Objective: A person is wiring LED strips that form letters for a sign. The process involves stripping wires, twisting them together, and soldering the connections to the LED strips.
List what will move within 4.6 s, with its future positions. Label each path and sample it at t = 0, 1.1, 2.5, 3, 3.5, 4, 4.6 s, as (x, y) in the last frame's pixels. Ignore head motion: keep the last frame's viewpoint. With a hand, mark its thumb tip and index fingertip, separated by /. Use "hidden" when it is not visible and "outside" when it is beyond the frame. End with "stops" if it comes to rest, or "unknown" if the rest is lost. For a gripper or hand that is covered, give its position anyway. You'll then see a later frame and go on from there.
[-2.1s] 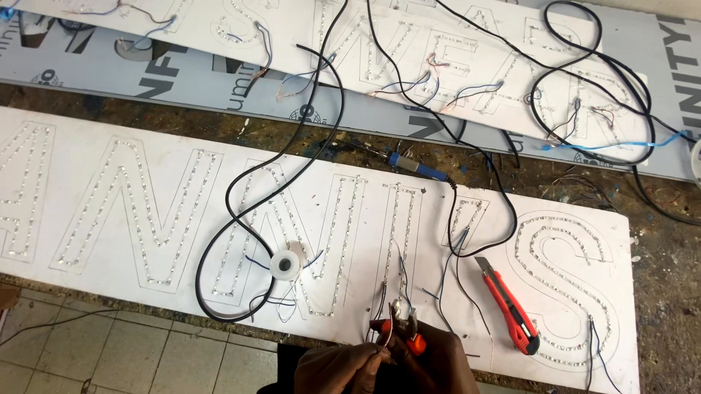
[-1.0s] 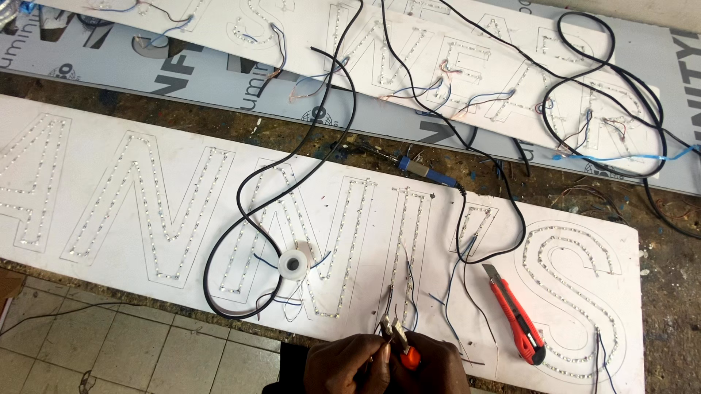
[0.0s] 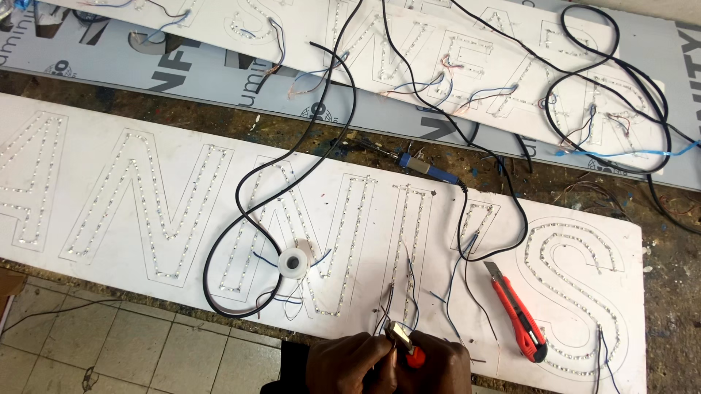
orange-handled pliers: (409, 348) (406, 360) (419, 373) (486, 329) (525, 301) (607, 311) (569, 307)
short thin wire piece: (391, 345) (392, 360) (403, 379) (396, 373) (390, 367) (359, 318) (361, 320)
left hand: (392, 343)/(383, 359) (391, 356)/(391, 353) (398, 370)/outside (398, 384)/(372, 393) (373, 380)/outside (345, 320)/(355, 356) (356, 324)/(368, 343)
right hand: (393, 344)/(424, 369) (383, 358)/(418, 382) (385, 360)/(423, 393) (475, 301)/(446, 325) (502, 292)/(520, 340) (587, 308)/(597, 339) (554, 310)/(574, 319)

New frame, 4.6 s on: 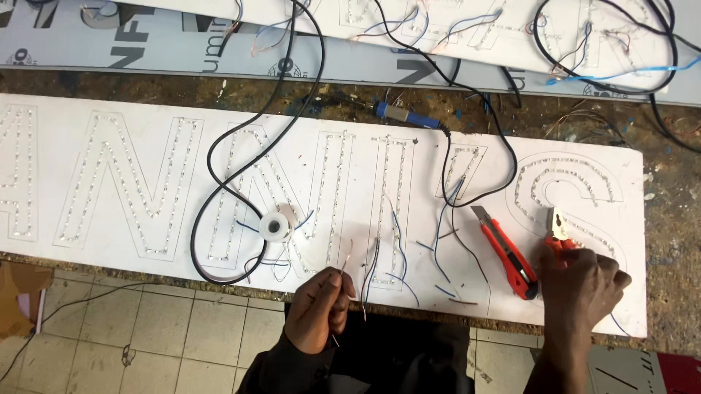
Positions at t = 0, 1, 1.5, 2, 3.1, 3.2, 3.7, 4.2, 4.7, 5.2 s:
orange-handled pliers: (562, 243) (554, 260) (554, 260) (554, 260) (561, 245) (561, 244) (565, 247) (378, 260) (372, 259) (368, 262)
short thin wire piece: (342, 274) (347, 352) (345, 339) (343, 315) (362, 286) (359, 285) (342, 276) (349, 243) (351, 250) (353, 251)
left hand: (336, 278)/(351, 295) (332, 348)/(350, 368) (340, 342)/(342, 331) (336, 320)/(337, 317) (352, 288)/(358, 285) (353, 287)/(357, 285) (340, 282)/(343, 279) (348, 248)/(346, 256) (353, 257)/(347, 261) (354, 256)/(347, 265)
right hand: (547, 248)/(568, 254) (359, 360)/(353, 342) (354, 340)/(356, 336) (359, 314)/(364, 316) (545, 247)/(568, 259) (544, 248)/(570, 262) (564, 261)/(561, 279) (380, 276)/(372, 252) (371, 278)/(363, 262) (368, 279)/(368, 276)

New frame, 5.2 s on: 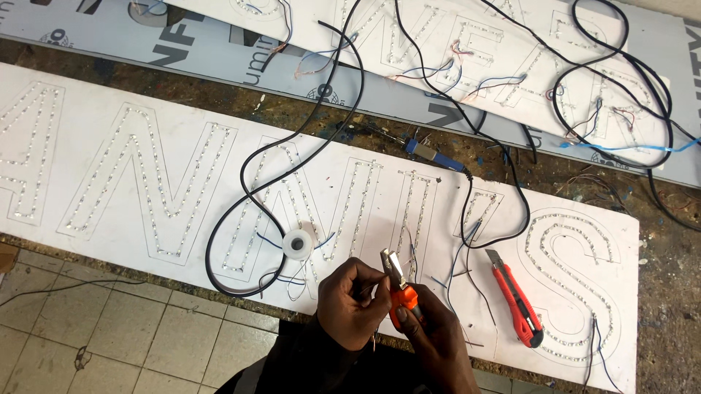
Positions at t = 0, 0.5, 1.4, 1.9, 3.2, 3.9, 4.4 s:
orange-handled pliers: (401, 291) (405, 295) (406, 303) (411, 298) (571, 288) (563, 302) (563, 302)
short thin wire piece: (384, 278) (389, 280) (391, 285) (395, 284) (370, 274) (350, 316) (339, 341)
left hand: (387, 284)/(380, 291) (391, 288)/(386, 293) (390, 294)/(392, 299) (396, 293)/(395, 301) (362, 287)/(381, 275) (398, 375)/(394, 384) (325, 354)/(346, 357)
right hand: (398, 308)/(393, 305) (401, 311)/(395, 310) (402, 319)/(397, 313) (411, 315)/(408, 315) (562, 297)/(575, 308) outside/(395, 393) (345, 388)/(348, 390)

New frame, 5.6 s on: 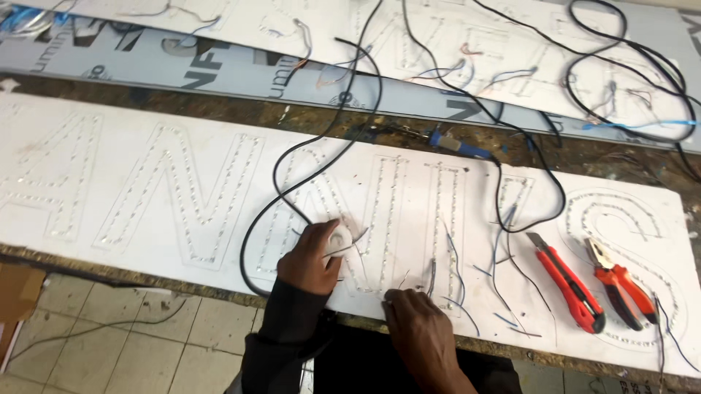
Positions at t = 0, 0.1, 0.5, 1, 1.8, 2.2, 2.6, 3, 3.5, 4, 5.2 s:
white solder spool: (338, 240) (344, 249) (388, 294) (388, 282) stops
short thin wire piece: hidden hidden hidden hidden (434, 314) (430, 317) (424, 315) (424, 318) (437, 307) (434, 315) (429, 300)
left hand: (336, 257)/(339, 222) (346, 267)/(344, 231) (397, 307)/(389, 274) (391, 310)/(380, 280) (421, 313)/(435, 308) (426, 311)/(435, 332) (430, 318)/(430, 345) (428, 323)/(426, 341) (443, 313)/(441, 301) (433, 316)/(433, 321) (426, 305)/(426, 319)
right hand: (385, 304)/(389, 300) (410, 299)/(410, 289) (470, 312)/(469, 304) (450, 331)/(455, 313) (444, 344)/(438, 329) (437, 349)/(431, 335) (434, 321)/(427, 316) (428, 318)/(429, 322) (432, 308)/(437, 318) (440, 309)/(438, 317) (443, 291)/(442, 290)

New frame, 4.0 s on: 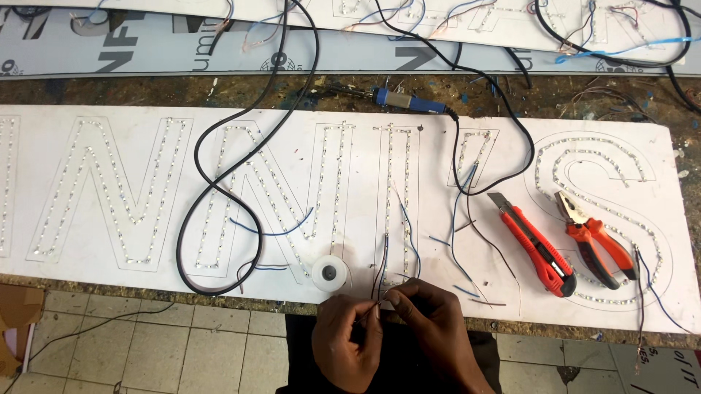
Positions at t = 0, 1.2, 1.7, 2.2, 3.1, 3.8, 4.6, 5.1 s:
blue soldering iron: (398, 101) (398, 101) (398, 101) (398, 101) (398, 101) (457, 126) (508, 219) (475, 260)
short thin wire piece: (381, 303) (377, 287) (376, 282) (378, 275) (345, 232) (351, 229) stops
left hand: (375, 307)/(376, 312) (374, 293)/(377, 306) (374, 285)/(383, 296) (377, 279)/(388, 286) (339, 243)/(349, 243) (347, 235)/(351, 238) (346, 237)/(349, 230) (343, 234)/(346, 227)
right hand: (390, 295)/(389, 303) (389, 277)/(387, 276) (541, 252)/(540, 254) (622, 280)/(623, 278) (434, 143)/(443, 123) (487, 147)/(486, 131) (567, 237)/(547, 229) (532, 277)/(520, 270)

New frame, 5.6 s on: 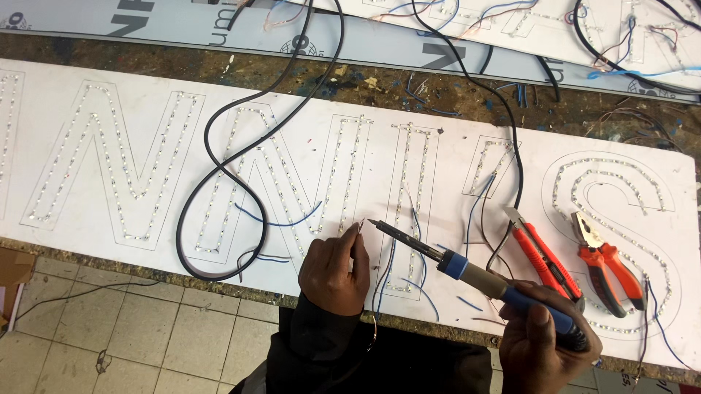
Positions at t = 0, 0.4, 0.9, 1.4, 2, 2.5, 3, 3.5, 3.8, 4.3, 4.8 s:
blue soldering iron: (481, 278) (478, 279) (475, 279) (482, 274) (457, 263) (461, 268) (458, 266) stops
right hand: (539, 308)/(529, 294) (538, 310)/(523, 293) (533, 307)/(516, 290) (539, 301)/(526, 289) (504, 279)/(489, 270) (511, 288)/(495, 282) (506, 283)/(490, 278) (501, 281)/(486, 274) (498, 278)/(484, 274) (495, 277)/(481, 273) (501, 278)/(486, 274)

